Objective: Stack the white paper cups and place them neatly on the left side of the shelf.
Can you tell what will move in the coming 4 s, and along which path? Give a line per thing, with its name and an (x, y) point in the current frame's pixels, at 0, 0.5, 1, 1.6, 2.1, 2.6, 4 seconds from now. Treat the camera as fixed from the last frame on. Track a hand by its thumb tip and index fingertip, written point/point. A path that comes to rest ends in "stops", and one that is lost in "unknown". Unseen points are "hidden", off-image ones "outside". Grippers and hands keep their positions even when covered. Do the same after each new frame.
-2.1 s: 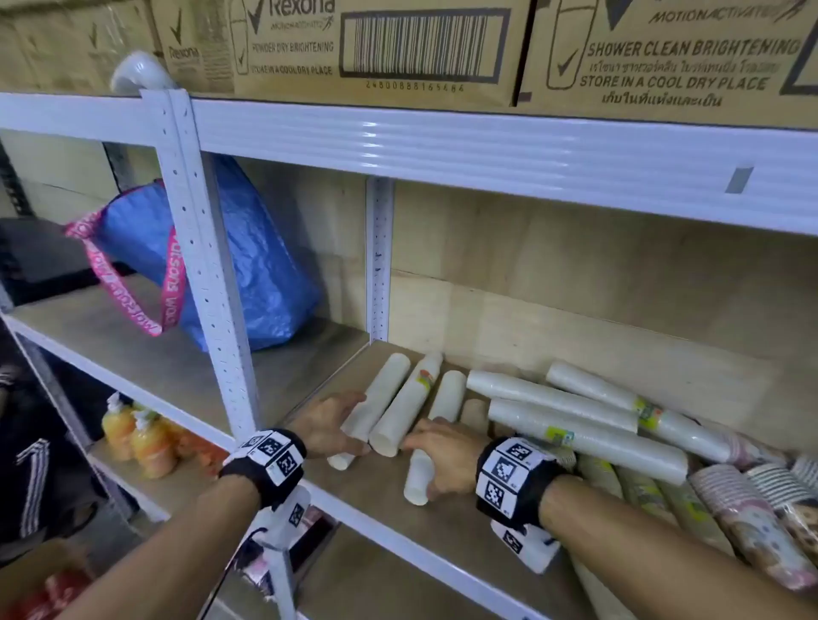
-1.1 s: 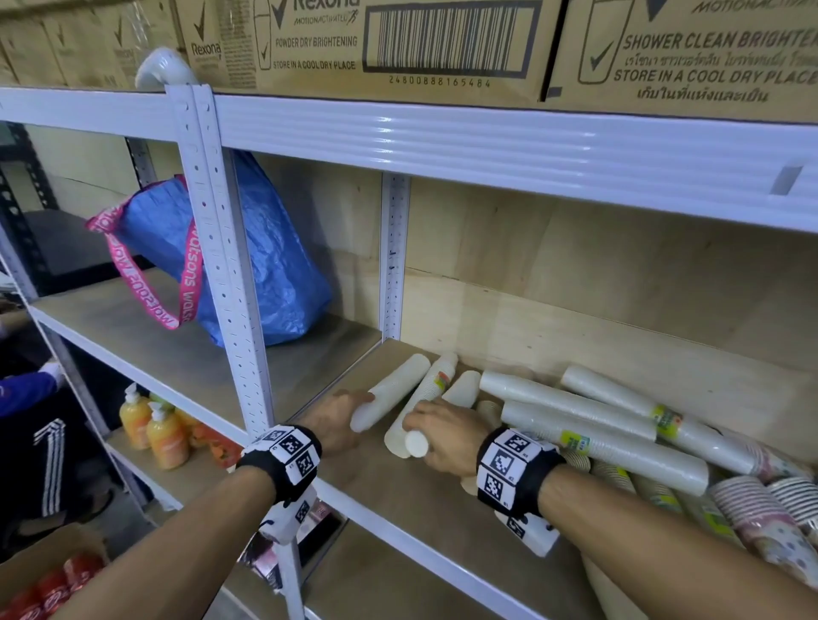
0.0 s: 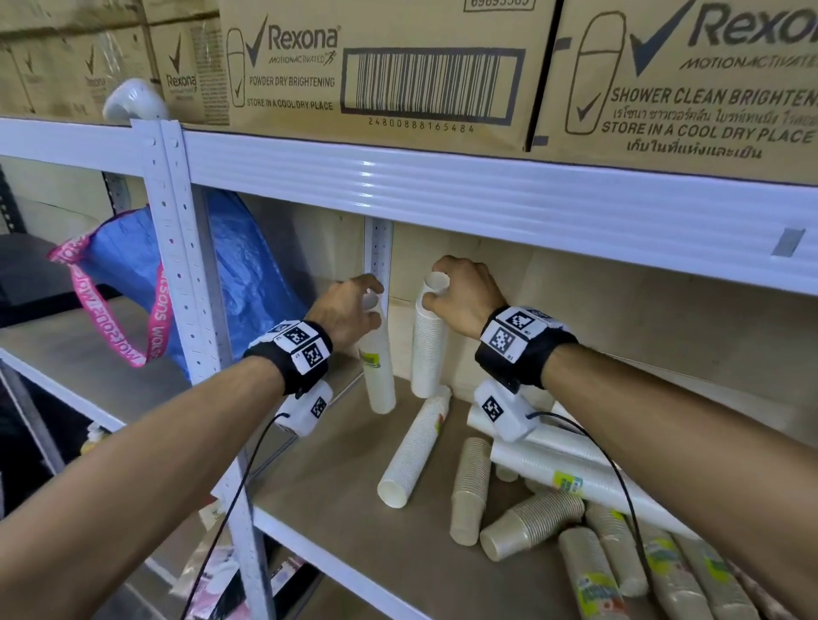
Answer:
white paper cup stack: (377, 358) (360, 341) (360, 344) (361, 347) (361, 347) (361, 346) (382, 366)
white paper cup stack: (428, 340) (395, 350) (392, 353) (392, 357) (391, 355) (392, 354) (403, 373)
left hand: (377, 316)/(381, 290) (378, 294)/(377, 280) (384, 304)/(380, 293) (388, 303)/(381, 293) (386, 305)/(382, 296) (385, 305)/(380, 295) (444, 333)/(434, 315)
right hand: (426, 294)/(432, 281) (393, 308)/(401, 299) (388, 311)/(397, 303) (387, 311)/(400, 294) (387, 311)/(395, 291) (394, 315)/(394, 299) (463, 352)/(470, 327)

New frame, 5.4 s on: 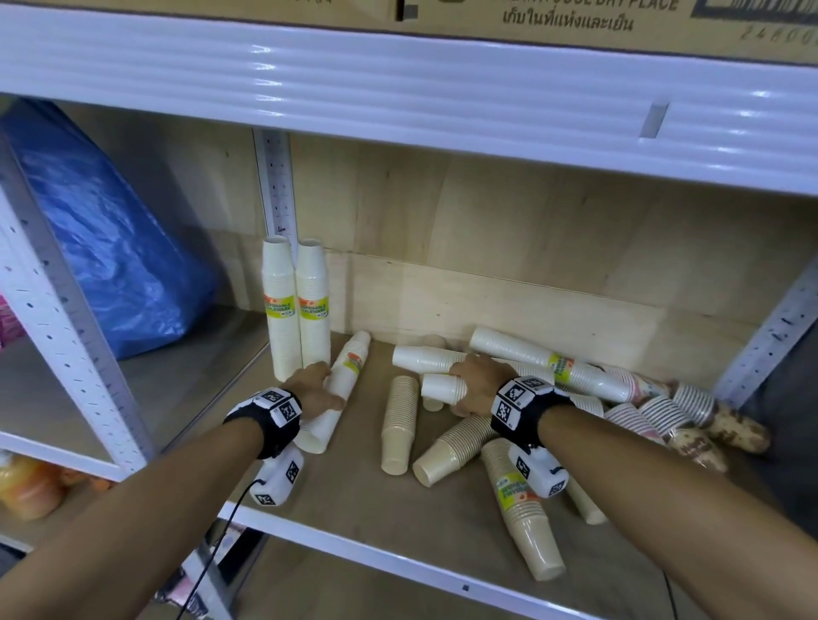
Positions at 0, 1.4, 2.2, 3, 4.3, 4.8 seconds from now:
white paper cup stack: (335, 390) (303, 312) (286, 348) (284, 353) (248, 337) (246, 338)
white paper cup stack: (505, 399) (351, 307) (320, 345) (322, 349) (282, 335) (278, 334)
left hand: (346, 402)/(328, 372) (319, 362)/(306, 311) (301, 385)/(293, 349) (301, 286)/(296, 279) (260, 274)/(255, 263) (260, 271)/(252, 254)
right hand: (457, 408)/(451, 376) (331, 268)/(351, 249) (307, 317)/(323, 294) (313, 280)/(323, 277) (275, 272)/(286, 267) (272, 269)/(286, 263)

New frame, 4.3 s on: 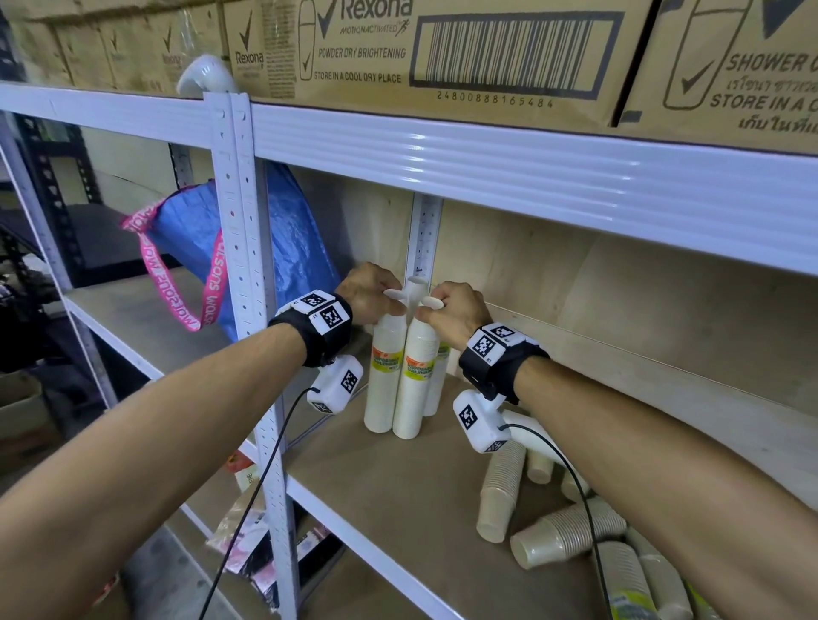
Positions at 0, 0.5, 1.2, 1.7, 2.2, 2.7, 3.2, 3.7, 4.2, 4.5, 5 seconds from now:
white paper cup stack: (385, 364) (383, 365) (391, 380) stops
white paper cup stack: (417, 371) (414, 369) (441, 351) stops
white paper cup stack: (537, 435) (537, 435) (537, 435) (537, 435) (597, 458) (600, 461) (606, 455) (631, 418) (533, 346) (484, 356) (464, 388)
white paper cup stack: (690, 450) (690, 450) (690, 450) (690, 450) (690, 450) (721, 455) (737, 459) (756, 428) (628, 359) (550, 354) (508, 398)
left hand: (404, 310)/(401, 299) (403, 307)/(399, 291) (494, 285)/(491, 267) (562, 387)/(564, 364) (539, 436)/(546, 412) (528, 450)/(537, 428) (543, 435)/(545, 410) (599, 370)/(600, 349) (556, 294)/(560, 261) (508, 305)/(510, 271) (485, 342)/(487, 311)
right hand: (417, 311)/(426, 308) (415, 308)/(426, 304) (509, 289)/(516, 275) (649, 368)/(662, 351) (727, 490)/(749, 458) (740, 524)/(750, 489) (759, 513)/(759, 481) (726, 409)/(738, 378) (606, 301)/(627, 257) (543, 301)/(555, 262) (500, 349)/(503, 319)

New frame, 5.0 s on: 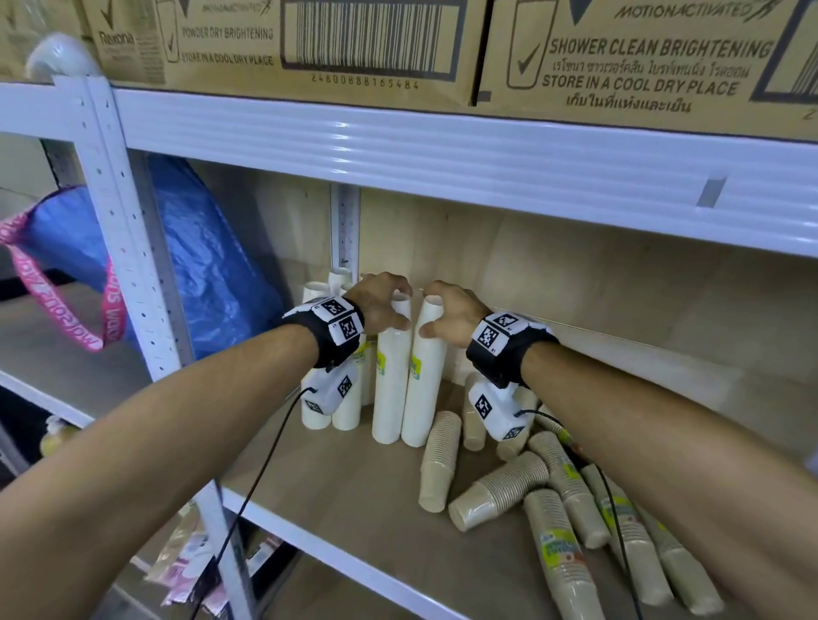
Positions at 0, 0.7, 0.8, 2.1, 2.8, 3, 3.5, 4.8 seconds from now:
white paper cup stack: (391, 371) (391, 374) (392, 374) (387, 380) (344, 399) (317, 396) (281, 395) (302, 387)
white paper cup stack: (424, 372) (425, 380) (425, 381) (419, 387) (374, 423) (340, 420) (289, 411) (356, 423)
left hand: (409, 324)/(410, 294) (410, 312)/(411, 295) (410, 312)/(411, 294) (404, 315)/(410, 299) (363, 316)/(366, 305) (335, 314)/(339, 301) (303, 320)/(307, 305) (453, 342)/(453, 319)
right hand: (423, 329)/(425, 300) (426, 319)/(428, 307) (422, 318)/(430, 304) (422, 319)/(425, 303) (382, 322)/(387, 311) (357, 321)/(362, 309) (320, 326)/(327, 312) (444, 378)/(447, 352)

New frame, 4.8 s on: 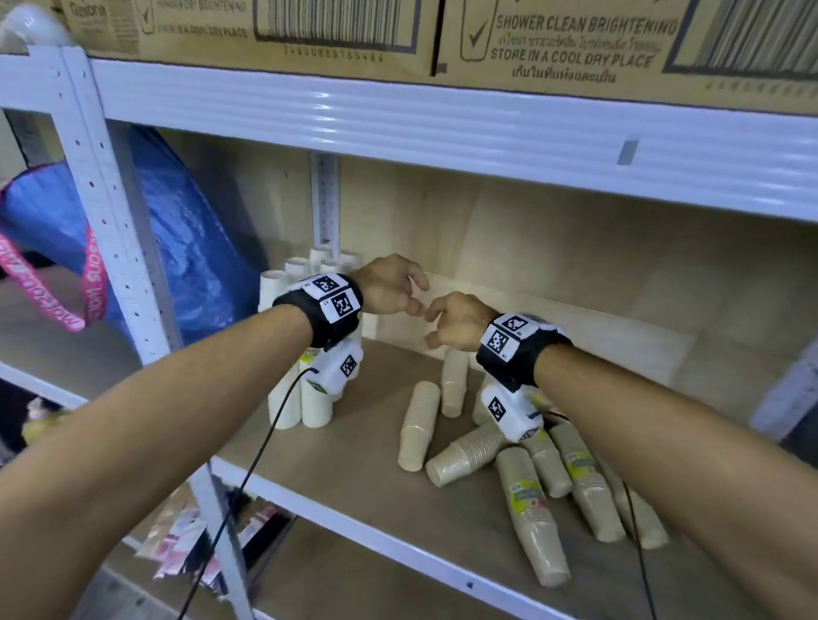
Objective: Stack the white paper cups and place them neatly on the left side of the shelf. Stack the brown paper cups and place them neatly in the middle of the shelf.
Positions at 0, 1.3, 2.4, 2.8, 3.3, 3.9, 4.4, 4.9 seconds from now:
brown paper cup stack: (418, 426) (426, 426) (416, 401) (418, 404) (417, 403) (418, 403) (419, 403) (406, 401)
brown paper cup stack: (467, 454) (465, 452) (452, 402) (451, 407) (451, 408) (453, 409) (453, 409) (444, 403)
left hand: (427, 311)/(428, 290) (429, 461)/(424, 406) (425, 370)/(430, 356) (432, 368)/(443, 355) (436, 369)/(439, 353) (432, 368)/(436, 357) (436, 369)/(437, 359) (419, 366)/(426, 362)
right hand: (420, 345)/(423, 323) (456, 484)/(447, 446) (451, 388)/(456, 360) (442, 385)/(456, 359) (441, 376)/(452, 352) (447, 376)/(456, 363) (447, 379)/(453, 370) (443, 372)/(445, 363)

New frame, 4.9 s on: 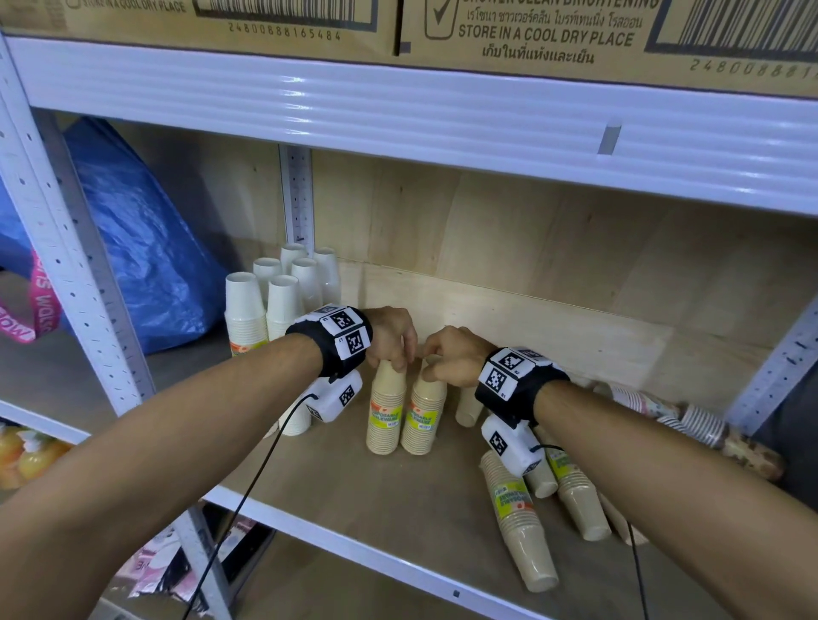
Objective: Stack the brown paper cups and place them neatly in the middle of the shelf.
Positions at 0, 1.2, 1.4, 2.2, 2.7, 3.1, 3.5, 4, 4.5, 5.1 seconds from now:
brown paper cup stack: (386, 408) (371, 347) (370, 346) (371, 323) stops
brown paper cup stack: (424, 409) (395, 341) (393, 340) (398, 315) stops
brown paper cup stack: (469, 405) (469, 405) (469, 405) (469, 405) (433, 336) (438, 337) (436, 334) (442, 313) (444, 318) (444, 332)
brown paper cup stack: (473, 389) (473, 389) (473, 389) (473, 389) (473, 386) (472, 386) (472, 384) (471, 362) (474, 363) (472, 375)
left hand: (400, 369)/(407, 364) (375, 315)/(384, 310) (373, 309)/(382, 302) (425, 371)/(441, 354) (422, 407)/(445, 384) (425, 418)/(449, 384) (436, 414)/(446, 383) (446, 365)/(450, 351) (457, 337)/(450, 334) (464, 340)/(449, 325)
right hand: (425, 375)/(426, 365) (403, 326)/(396, 321) (405, 321)/(398, 313) (471, 389)/(467, 356) (476, 425)/(468, 398) (474, 429)/(461, 391) (469, 424)/(459, 391) (468, 381)/(462, 359) (477, 348)/(480, 342) (471, 343)/(482, 331)

